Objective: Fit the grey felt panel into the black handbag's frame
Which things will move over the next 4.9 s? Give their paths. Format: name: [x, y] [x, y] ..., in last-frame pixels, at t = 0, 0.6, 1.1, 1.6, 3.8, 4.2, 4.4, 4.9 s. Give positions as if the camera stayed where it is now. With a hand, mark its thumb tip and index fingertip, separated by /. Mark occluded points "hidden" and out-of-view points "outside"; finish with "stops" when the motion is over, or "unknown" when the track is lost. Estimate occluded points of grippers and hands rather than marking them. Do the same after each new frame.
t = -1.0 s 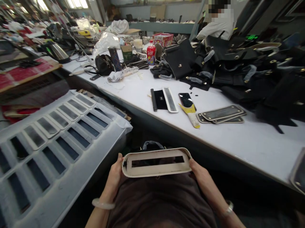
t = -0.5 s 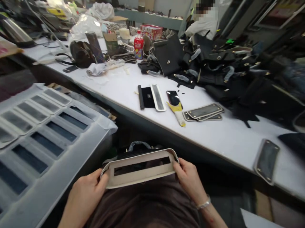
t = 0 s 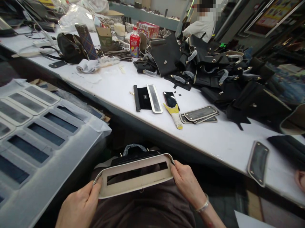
black handbag with cream frame: [136, 174] [141, 172] [130, 170] [138, 174] hidden hidden [142, 171] [137, 176]
grey felt panel with black divider: [153, 98] [153, 98] [153, 98] [153, 98] [151, 99] [147, 94] [141, 106] [143, 156]
left hand: [99, 182]/[99, 197] [95, 186]/[96, 199] [96, 189]/[103, 189] [98, 193]/[101, 192] unknown

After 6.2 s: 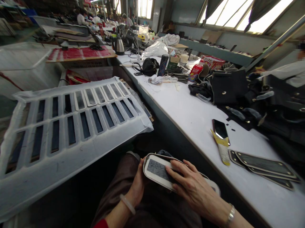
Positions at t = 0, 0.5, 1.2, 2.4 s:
black handbag with cream frame: [176, 177] [176, 178] [178, 174] [181, 172]
grey felt panel with black divider: [177, 177] [178, 177] [180, 175] [183, 174]
left hand: [142, 161]/[151, 158] [142, 159]/[151, 158] [143, 156]/[150, 154] [149, 158]/[152, 153]
right hand: [174, 183]/[164, 169] [168, 174]/[160, 162] [166, 174]/[156, 161] [169, 173]/[158, 159]

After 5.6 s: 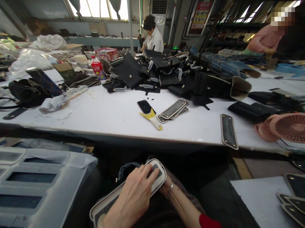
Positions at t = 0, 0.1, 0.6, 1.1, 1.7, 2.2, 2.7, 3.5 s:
grey felt panel with black divider: [129, 194] [128, 193] [127, 194] [128, 194] [134, 197] [132, 199] [131, 198] [134, 195]
left hand: [149, 181]/[160, 172] [150, 181]/[160, 170] [156, 184]/[165, 178] [150, 168]/[159, 166] [154, 160]/[159, 162] [154, 162]/[160, 163] [153, 163]/[159, 163] [151, 162]/[159, 162]

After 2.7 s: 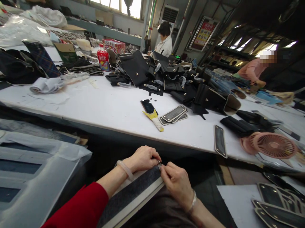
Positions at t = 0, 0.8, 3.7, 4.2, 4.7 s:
black handbag with cream frame: [132, 194] [133, 191] [134, 194] [121, 210] [133, 191]
grey felt panel with black divider: [132, 195] [135, 193] [133, 195] [120, 212] [133, 194]
left hand: [157, 162]/[162, 163] [154, 161]/[161, 162] [99, 187]/[106, 193] unknown
right hand: [161, 167]/[163, 176] [154, 166]/[154, 168] [102, 187]/[114, 191] [89, 205]/[88, 204] [116, 188]/[108, 180]

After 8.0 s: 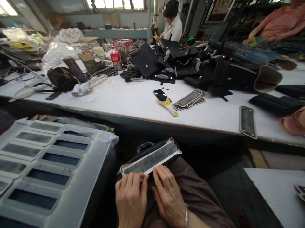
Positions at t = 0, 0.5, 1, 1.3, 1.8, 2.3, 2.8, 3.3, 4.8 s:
black handbag with cream frame: [149, 160] [148, 160] [152, 161] [154, 162] [154, 162] [153, 160] [152, 158] [152, 157] [158, 156]
grey felt panel with black divider: [151, 160] [149, 161] [152, 161] [154, 160] [152, 161] [152, 160] [151, 159] [152, 158] [157, 155]
yellow curved scraper tool: [167, 105] [167, 105] [167, 105] [166, 103] [192, 163] [186, 161] [184, 161] [181, 160] hidden
left hand: [145, 177]/[144, 180] [132, 179]/[131, 177] unknown
right hand: [158, 186]/[153, 172] [147, 191]/[140, 178] [169, 115]/[170, 110] [170, 110]/[169, 107] [192, 158]/[193, 165] [186, 156]/[189, 164] [182, 156]/[183, 165] [177, 152]/[179, 164] unknown

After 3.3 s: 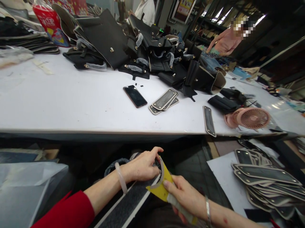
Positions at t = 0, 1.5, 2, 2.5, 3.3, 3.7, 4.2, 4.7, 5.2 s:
black handbag with cream frame: [128, 201] [137, 205] [133, 202] [135, 211] [135, 203] [137, 203] [135, 208] [133, 215] [136, 205]
grey felt panel with black divider: [127, 204] [136, 205] [135, 207] [133, 209] [135, 203] [137, 203] [135, 208] [132, 215] [135, 204]
yellow curved scraper tool: [164, 186] hidden [148, 154] [151, 154] [158, 153] [159, 158] [162, 162] [167, 178] [158, 153]
left hand: [156, 171]/[164, 153] [156, 164]/[159, 160] [156, 164]/[157, 167] [155, 165]/[155, 170] [150, 163]/[136, 143] [152, 162]/[154, 151] [153, 164]/[156, 155] [153, 167]/[153, 160] [151, 167]/[155, 163]

